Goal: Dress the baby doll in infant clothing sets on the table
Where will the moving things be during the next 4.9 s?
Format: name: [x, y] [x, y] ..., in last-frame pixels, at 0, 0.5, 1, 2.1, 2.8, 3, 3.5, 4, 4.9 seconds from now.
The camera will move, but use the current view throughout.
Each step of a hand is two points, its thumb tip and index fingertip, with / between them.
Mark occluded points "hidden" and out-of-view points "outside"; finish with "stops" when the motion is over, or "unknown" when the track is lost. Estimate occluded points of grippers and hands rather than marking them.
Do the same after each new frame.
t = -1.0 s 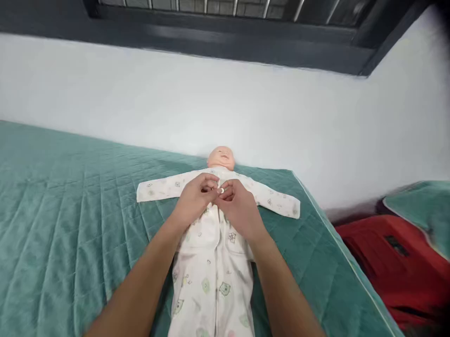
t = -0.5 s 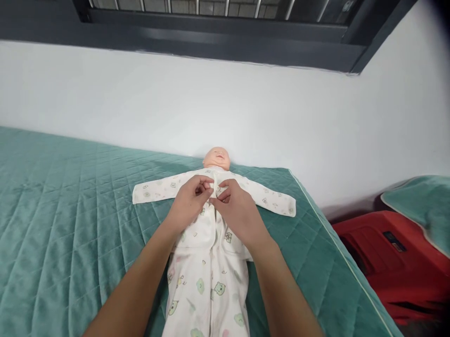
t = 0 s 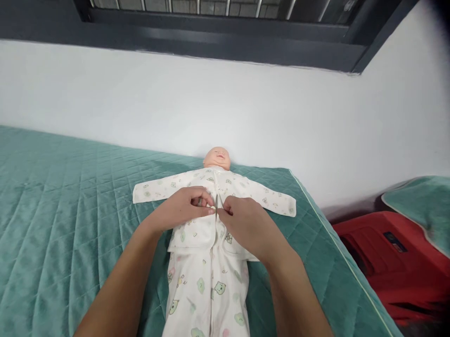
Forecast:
left hand: [215, 210]/[212, 210] [218, 205]/[214, 207] [218, 205]/[214, 207] [208, 211]/[211, 207] [208, 217]/[210, 211] [200, 195]/[197, 199] [160, 166]/[154, 187] [163, 167]/[157, 188] [158, 166]/[155, 189]
right hand: [227, 210]/[237, 220] [217, 202]/[226, 215] [216, 197]/[222, 216] [219, 191]/[219, 203] [243, 174]/[252, 194] [252, 174]/[261, 199] [270, 173]/[265, 200] [260, 175]/[262, 202] [261, 174]/[262, 201]

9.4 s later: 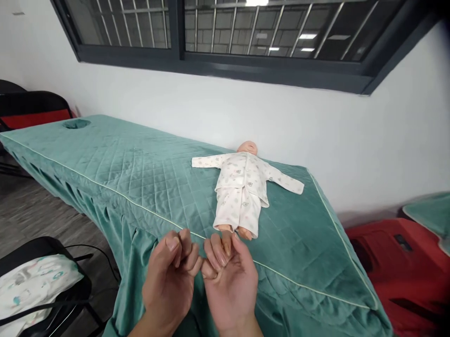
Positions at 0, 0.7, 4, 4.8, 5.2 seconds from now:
white baby garment with teal print: [37, 286] [37, 286] [208, 253] [322, 234] [321, 228]
left hand: [178, 237]/[172, 265] [185, 240]/[177, 265] [196, 262]/[197, 245] [205, 193]/[213, 191] [246, 157]/[251, 151]
right hand: [233, 233]/[233, 257] [228, 233]/[224, 254] [206, 258]/[205, 245] [310, 197]/[316, 181] [251, 158]/[253, 151]

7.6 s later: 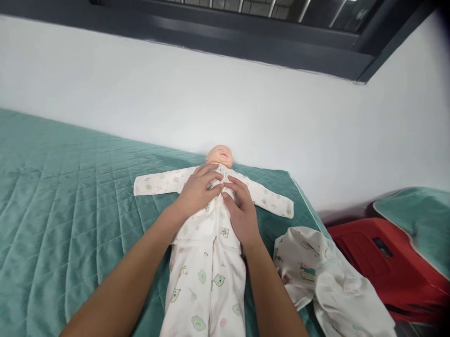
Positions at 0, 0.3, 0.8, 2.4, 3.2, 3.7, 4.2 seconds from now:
white printed baby jacket: [213, 211] [213, 210] [215, 210] [214, 210] [215, 209] [256, 208] [251, 208]
left hand: [222, 185]/[224, 182] [222, 185]/[220, 188] [216, 206]/[220, 206] [219, 206]/[218, 204] [219, 207]/[213, 204] [184, 167]/[180, 171] [170, 175]/[172, 173]
right hand: [226, 194]/[224, 186] [226, 195]/[227, 186] [223, 205]/[225, 182] [218, 205]/[218, 195] [222, 207]/[226, 206] [264, 188]/[249, 186] [258, 197]/[258, 192]

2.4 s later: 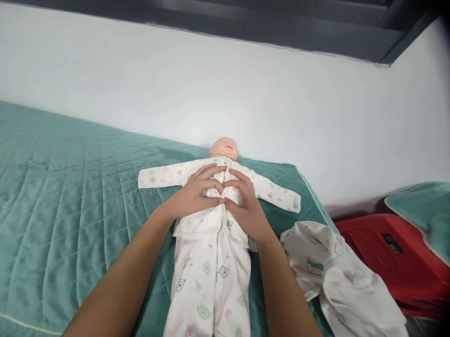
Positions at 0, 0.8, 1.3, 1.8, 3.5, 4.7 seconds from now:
white printed baby jacket: [219, 203] [220, 203] [262, 201] [257, 202] [256, 196] [180, 191]
left hand: [224, 200]/[223, 197] [225, 200]/[218, 197] [188, 160]/[185, 164] [174, 168]/[176, 166] [172, 167]/[174, 163] [170, 166]/[173, 159]
right hand: [223, 198]/[223, 188] [227, 200]/[232, 199] [271, 182]/[255, 180] [264, 190]/[264, 185] unknown

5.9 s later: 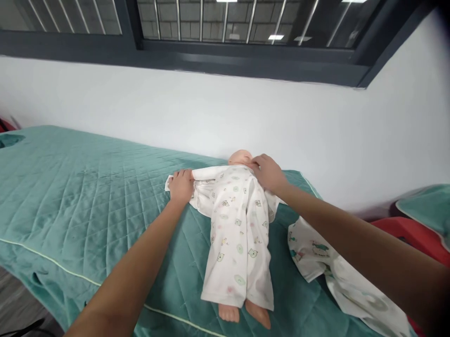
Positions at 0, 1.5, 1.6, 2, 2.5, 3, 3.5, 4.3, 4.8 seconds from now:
baby doll in printed romper: [240, 220] [228, 192] [227, 191] [215, 189] [214, 192] [212, 185] [211, 182] [210, 196] [219, 216]
white printed baby jacket: [202, 197] [273, 205] [273, 206] [268, 199] [269, 203] [269, 203] [270, 202] [279, 206] [279, 203]
left hand: [192, 177]/[191, 171] [269, 188]/[267, 185] [268, 191]/[267, 185] [258, 183]/[259, 177] [263, 184]/[264, 180] [262, 177]/[263, 174] [259, 173]/[261, 170] [266, 187]/[265, 181] [214, 190]/[206, 184]
right hand: [253, 165]/[249, 164] [277, 183]/[272, 182] [277, 184]/[272, 181] [283, 186]/[278, 182] [280, 187]/[275, 183] [282, 188]/[276, 184] [283, 186]/[280, 183] [287, 178]/[282, 179] [290, 175]/[290, 172]

